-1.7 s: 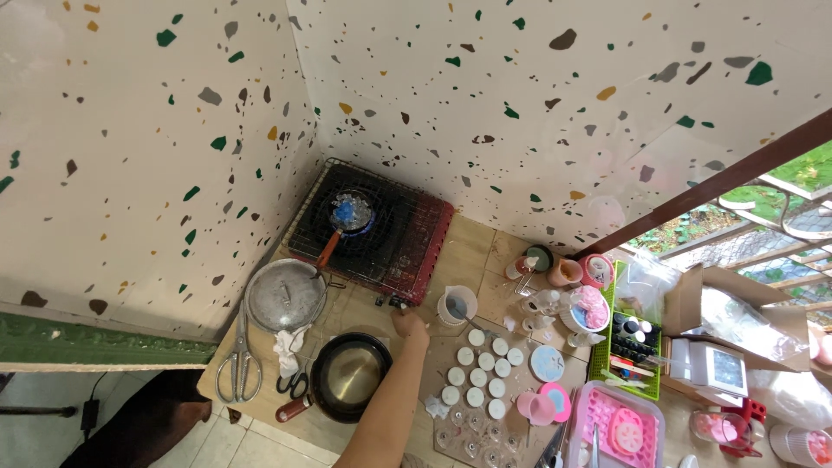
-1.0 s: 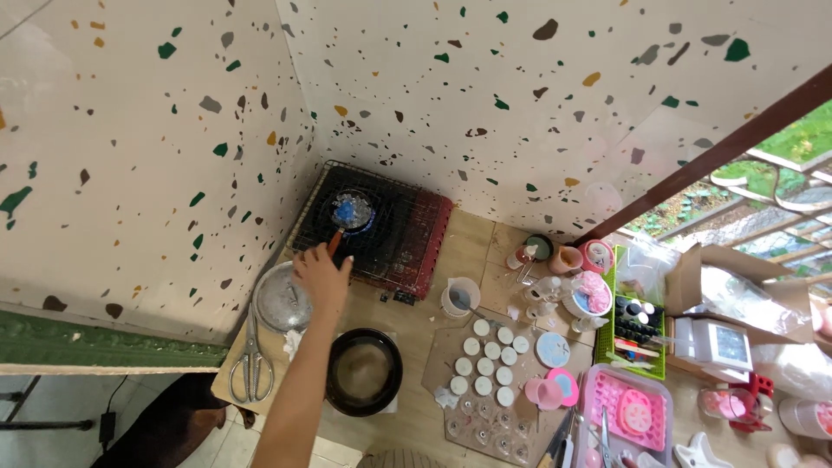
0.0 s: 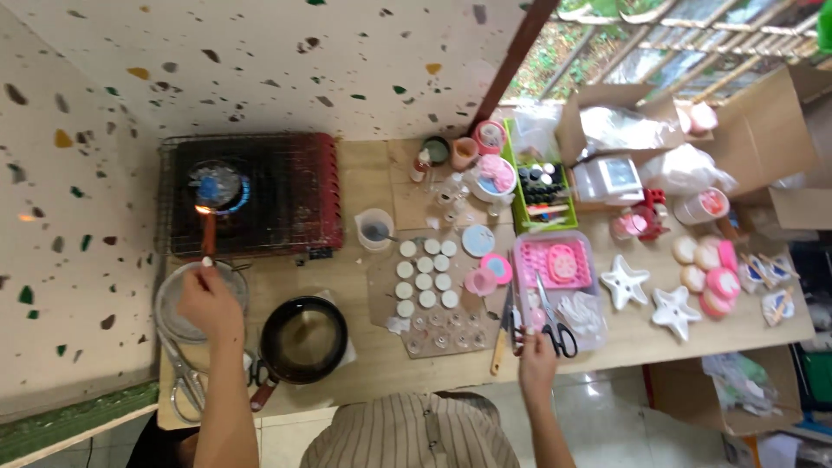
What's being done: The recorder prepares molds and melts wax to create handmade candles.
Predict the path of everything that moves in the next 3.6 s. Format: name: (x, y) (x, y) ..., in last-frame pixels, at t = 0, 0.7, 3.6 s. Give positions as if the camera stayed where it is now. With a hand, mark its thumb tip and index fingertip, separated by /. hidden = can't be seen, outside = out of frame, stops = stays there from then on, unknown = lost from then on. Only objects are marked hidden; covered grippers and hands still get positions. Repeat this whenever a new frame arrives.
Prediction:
left hand: (206, 267)/(208, 273) (298, 315)/(299, 317) (173, 270)/(148, 273)
right hand: (532, 332)/(521, 330) (510, 345)/(510, 328) (500, 341)/(504, 327)

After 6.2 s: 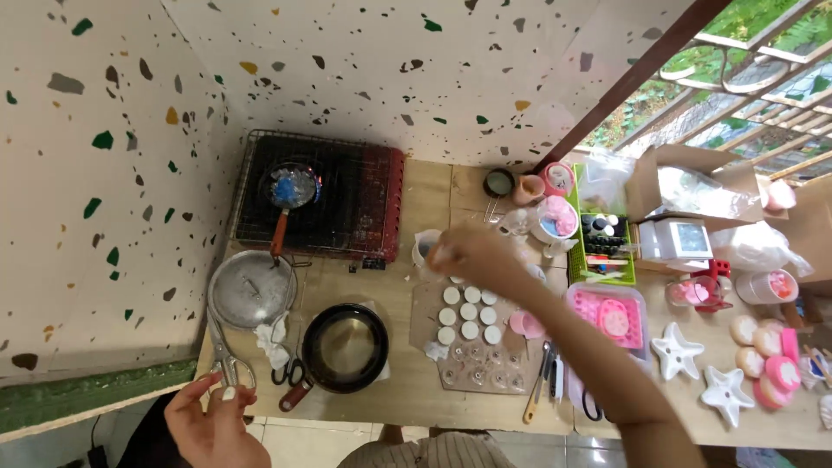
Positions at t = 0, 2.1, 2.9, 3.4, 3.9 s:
right hand: (438, 264)/(442, 255) (636, 340)/(634, 341) (760, 432)/(696, 388) (705, 421)/(689, 392) (821, 412)/(756, 376)

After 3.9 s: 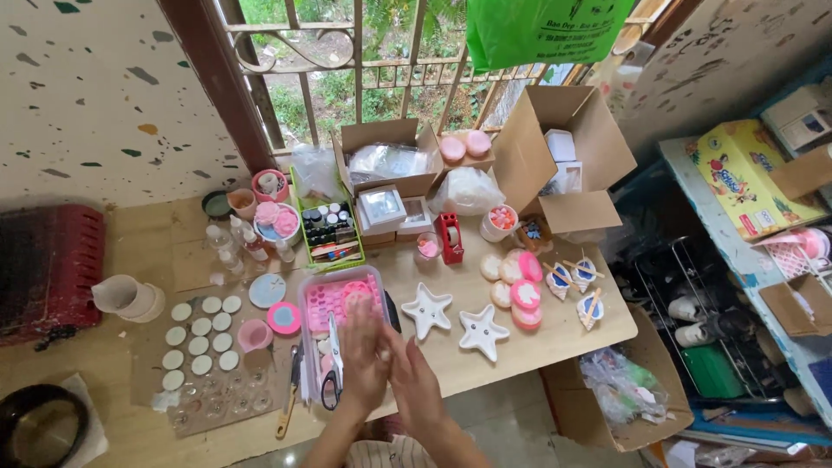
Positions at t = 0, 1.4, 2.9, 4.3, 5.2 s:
blue dye bottle with black cap: hidden hidden hidden (333, 240) (120, 366)
left hand: (387, 355)/(379, 310) (222, 338)/(167, 319) unknown
right hand: (413, 341)/(379, 324) (430, 344)/(466, 306) (340, 199)/(333, 192) (336, 215)/(330, 224) (361, 403)/(367, 385)

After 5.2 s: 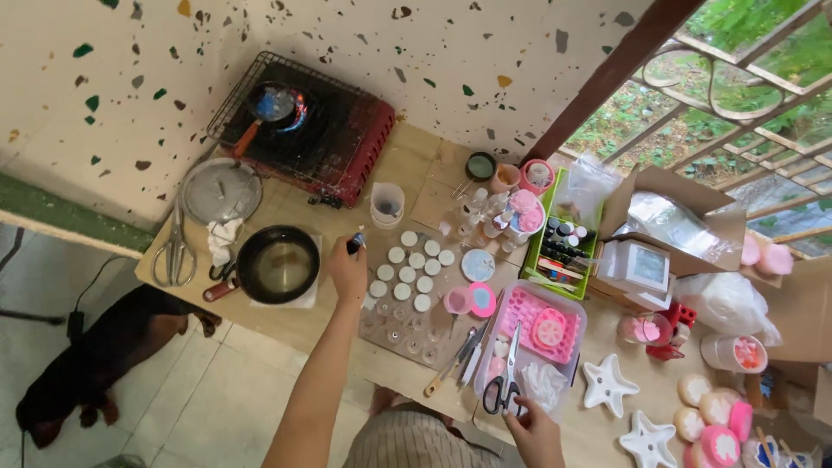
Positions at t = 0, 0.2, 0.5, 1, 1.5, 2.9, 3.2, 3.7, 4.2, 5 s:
blue dye bottle with black cap: (355, 242) (360, 241) (374, 244) stops
small pink plastic cup: (456, 300) (456, 300) (456, 300) (456, 300) (460, 299) (350, 290) (345, 289) (341, 295) (344, 308) (348, 308)
left hand: (365, 247)/(356, 240) (366, 240)/(359, 231) (375, 247)/(366, 227) (335, 240)/(337, 245) (464, 317)/(463, 279) (363, 305)/(353, 291) (383, 306)/(377, 291) (351, 309)/(344, 295) (353, 317)/(330, 299) (350, 321)/(332, 307)

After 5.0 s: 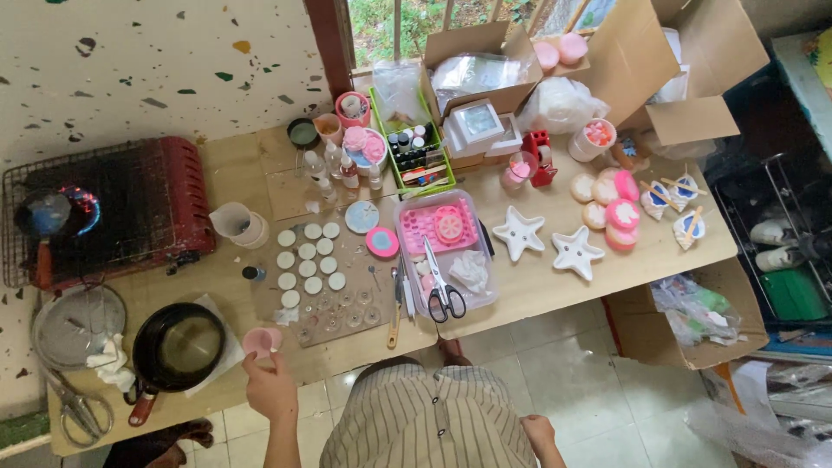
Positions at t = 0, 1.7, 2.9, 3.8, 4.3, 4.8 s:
small pink plastic cup: (261, 343) hidden hidden hidden hidden (275, 326)
left hand: (276, 351)/(253, 354) (460, 242)/(444, 236) (556, 239)/(563, 243) (560, 237)/(564, 244) (557, 240)/(559, 244) (543, 259)/(543, 259)
right hand: (519, 417)/(522, 419) (672, 300)/(663, 308) (670, 247)/(665, 247) (669, 251)/(664, 252) (642, 275)/(637, 272) (640, 221)/(647, 196)

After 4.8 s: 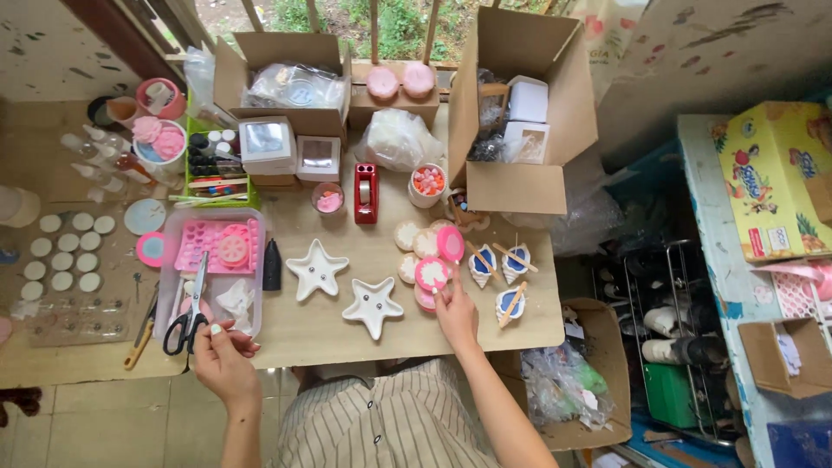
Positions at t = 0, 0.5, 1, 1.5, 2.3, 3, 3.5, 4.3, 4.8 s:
hot pink round silicone mold: (450, 243) (450, 243) (451, 235) (443, 222) (326, 281) (396, 251) (414, 241) (422, 208) (422, 208)
pale pink round mold: (419, 79) (419, 79) (419, 79) (419, 79) (419, 79) (419, 79) (419, 79) (396, 119) (352, 184)
left hand: (215, 329)/(230, 326) (189, 350)/(208, 345) (180, 354)/(200, 349) (229, 327)/(243, 324) (336, 277)/(344, 275) (399, 248)/(393, 243) (413, 243)/(405, 224) (364, 148)/(375, 143) (342, 176)/(354, 176)
right hand: (438, 296)/(454, 269) (420, 300)/(433, 267) (444, 244)/(461, 233) (445, 233)/(453, 238) (426, 282)/(434, 269) (408, 290)/(438, 265) (417, 190)/(426, 173) (390, 145)/(411, 91) (382, 98)/(403, 83)

